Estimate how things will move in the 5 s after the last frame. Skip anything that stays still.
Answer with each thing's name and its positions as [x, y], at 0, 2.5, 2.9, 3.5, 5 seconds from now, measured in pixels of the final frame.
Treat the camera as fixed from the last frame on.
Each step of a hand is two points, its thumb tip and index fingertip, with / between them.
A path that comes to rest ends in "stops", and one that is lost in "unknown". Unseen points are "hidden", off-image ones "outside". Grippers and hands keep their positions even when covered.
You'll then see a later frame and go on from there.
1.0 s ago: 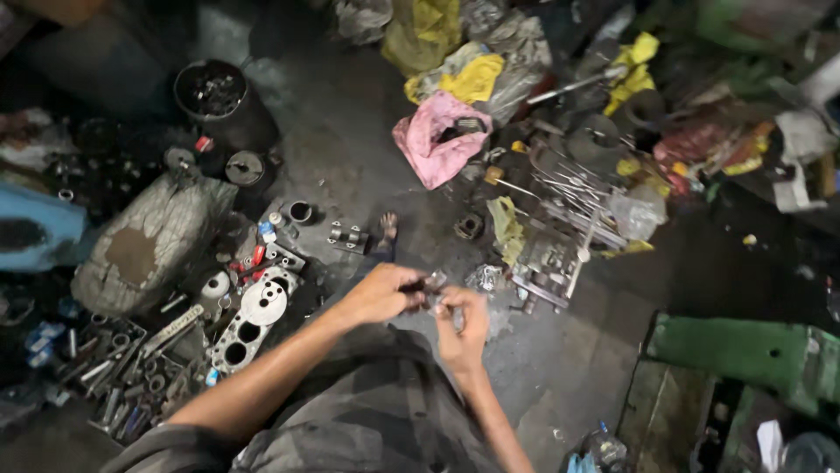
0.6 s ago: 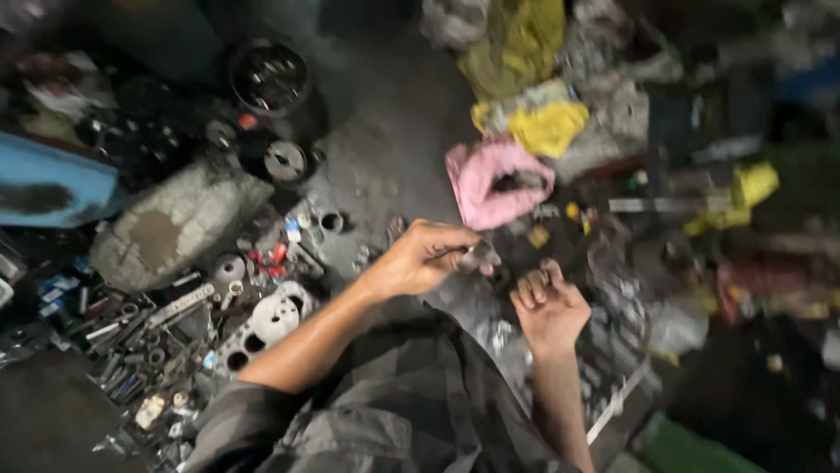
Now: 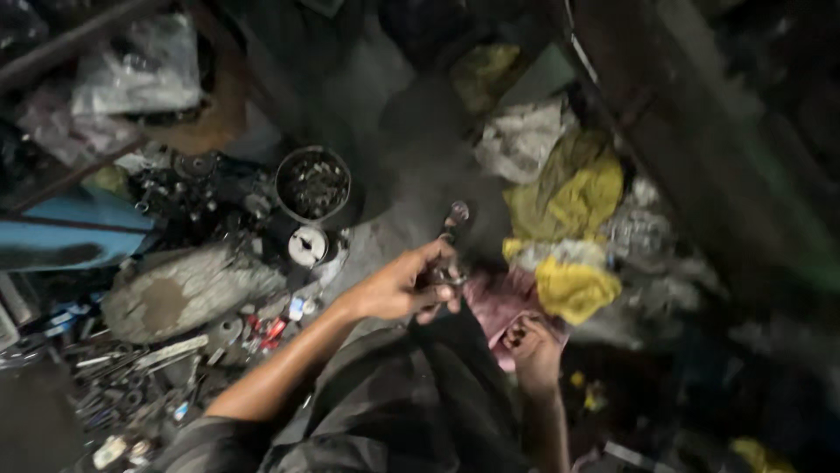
small metal connecting rod: [444, 276] outside outside outside outside
left hand: [450, 294]/[451, 275] outside outside outside outside
right hand: [529, 316]/[526, 311] outside outside outside outside

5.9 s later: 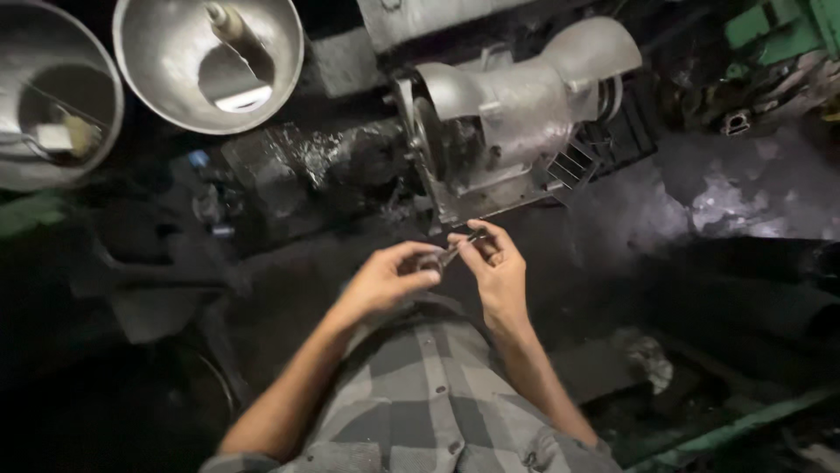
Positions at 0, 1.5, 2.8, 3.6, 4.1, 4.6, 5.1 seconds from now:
small metal connecting rod: [450, 252] [426, 189] [469, 239] [447, 207] [445, 195] [425, 193] [432, 195]
left hand: [434, 279]/[437, 253] [391, 184]/[405, 187] [425, 243]/[430, 246] [409, 203]/[423, 216] [413, 188]/[426, 196] [390, 181]/[403, 194] [398, 181]/[410, 195]
right hand: [467, 248]/[471, 229] [446, 204]/[460, 198] [507, 242]/[521, 241] [479, 210]/[492, 203] [471, 211]/[482, 204] [452, 207]/[469, 200] [458, 212]/[472, 204]

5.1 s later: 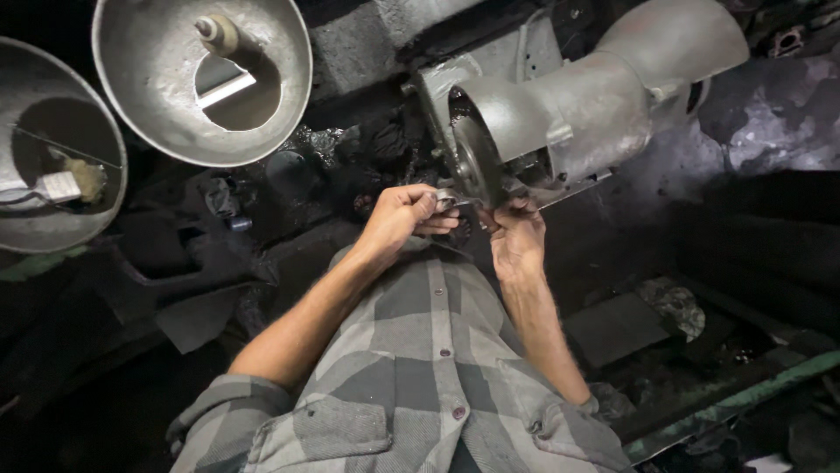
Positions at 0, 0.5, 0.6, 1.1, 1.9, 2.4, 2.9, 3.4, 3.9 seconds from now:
small metal connecting rod: [470, 200] [489, 205] [487, 202] [464, 200] [478, 275] [474, 263] [470, 224] [468, 201] [479, 200]
left hand: [434, 192]/[448, 206] [459, 199]/[465, 212] [456, 199]/[464, 212] [425, 195]/[436, 213] [422, 282]/[433, 284] [413, 282]/[427, 268] [434, 232]/[446, 209] [428, 196]/[447, 197] [444, 193]/[462, 195]
right hand: [497, 210]/[512, 202] [523, 217]/[536, 209] [521, 215]/[537, 205] [496, 205]/[512, 197] [516, 278]/[539, 281] [523, 267]/[534, 265] [500, 228]/[520, 213] [496, 207]/[515, 197] [510, 210]/[529, 201]

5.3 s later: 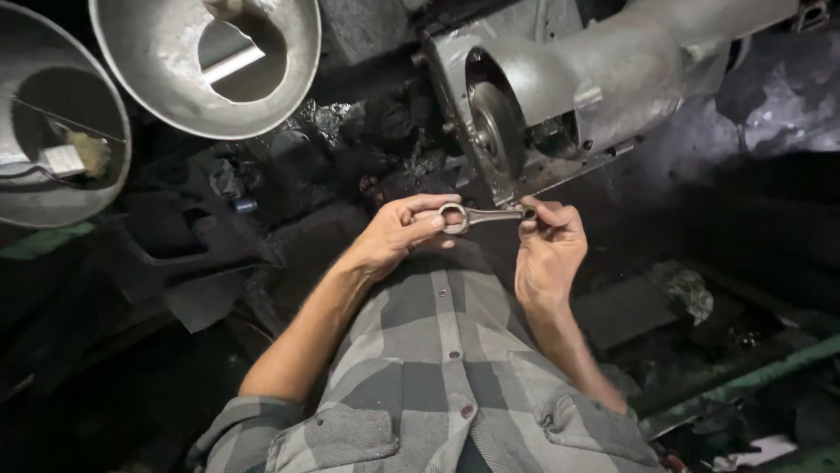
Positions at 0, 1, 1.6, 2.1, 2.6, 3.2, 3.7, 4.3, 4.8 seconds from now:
small metal connecting rod: [487, 215] [469, 176] [489, 173] [505, 182] [490, 171] [473, 172] [472, 173] [497, 177] [560, 257]
left hand: [438, 218]/[455, 200] [436, 178]/[448, 194] [454, 165]/[464, 181] [468, 172]/[476, 189] [446, 163]/[461, 182] [430, 169]/[446, 186] [430, 168]/[445, 186] [458, 166]/[469, 183] [497, 239]/[501, 254]
right hand: [523, 217]/[543, 214] [495, 180]/[515, 172] [518, 193]/[540, 185] [536, 191]/[560, 183] [521, 172]/[540, 164] [505, 180]/[524, 168] [504, 182]/[524, 170] [526, 191]/[549, 180] [604, 272]/[628, 289]

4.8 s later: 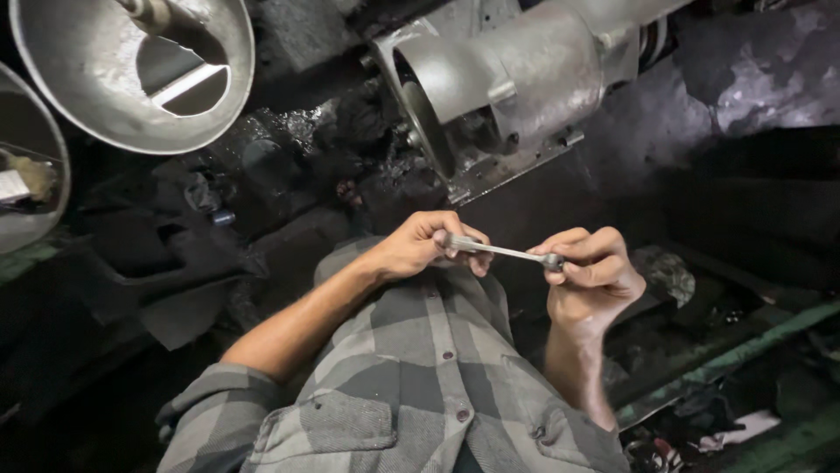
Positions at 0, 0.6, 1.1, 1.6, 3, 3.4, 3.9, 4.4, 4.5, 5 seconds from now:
small metal connecting rod: [503, 251] [460, 219] [453, 185] [449, 179] [441, 191] [441, 186] [442, 182] [444, 184] [448, 187] [449, 199]
left hand: [439, 237]/[449, 252] [420, 216]/[438, 222] [418, 178]/[435, 191] [413, 174]/[429, 187] [424, 184]/[431, 186] [425, 174]/[428, 173] [425, 171]/[429, 171] [428, 173]/[432, 176] [433, 179]/[435, 182] [433, 204]/[437, 196]
right hand: [546, 264]/[568, 279] [466, 234]/[467, 213] [460, 186]/[465, 186] [455, 183]/[457, 181] [448, 191]/[429, 192] [444, 187]/[428, 187] [444, 182]/[427, 180] [446, 185]/[431, 187] [448, 189]/[435, 188] [445, 203]/[439, 205]

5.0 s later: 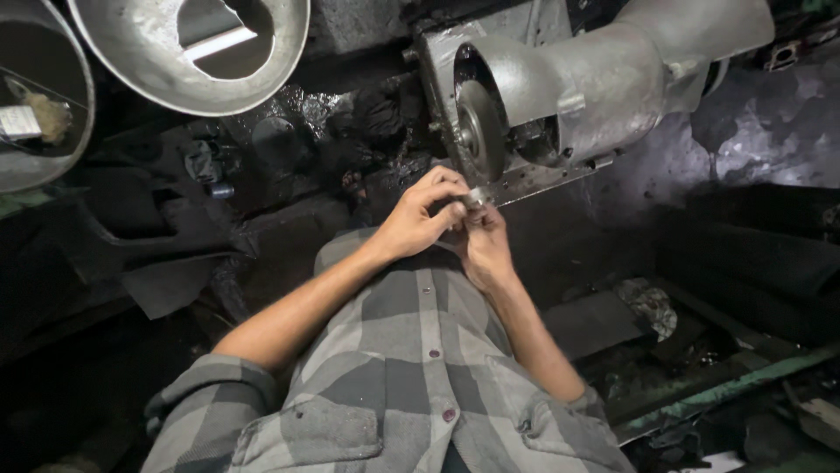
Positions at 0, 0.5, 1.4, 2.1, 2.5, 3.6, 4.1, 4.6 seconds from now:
small metal connecting rod: [475, 204] [465, 189] [467, 183] [467, 216] [455, 189] [463, 183] [467, 185] [462, 212]
left hand: [463, 207]/[468, 198] [461, 178]/[461, 171] [460, 172]/[460, 166] [449, 224]/[460, 200] [451, 194]/[450, 177] [456, 186]/[457, 177] [460, 185]/[461, 176] [447, 222]/[456, 200]
right hand: [467, 208]/[460, 209] [457, 188]/[444, 175] [457, 183]/[443, 168] [471, 216]/[473, 204] [471, 194]/[457, 192] [477, 188]/[465, 187] [478, 189]/[466, 187] [483, 204]/[474, 203]

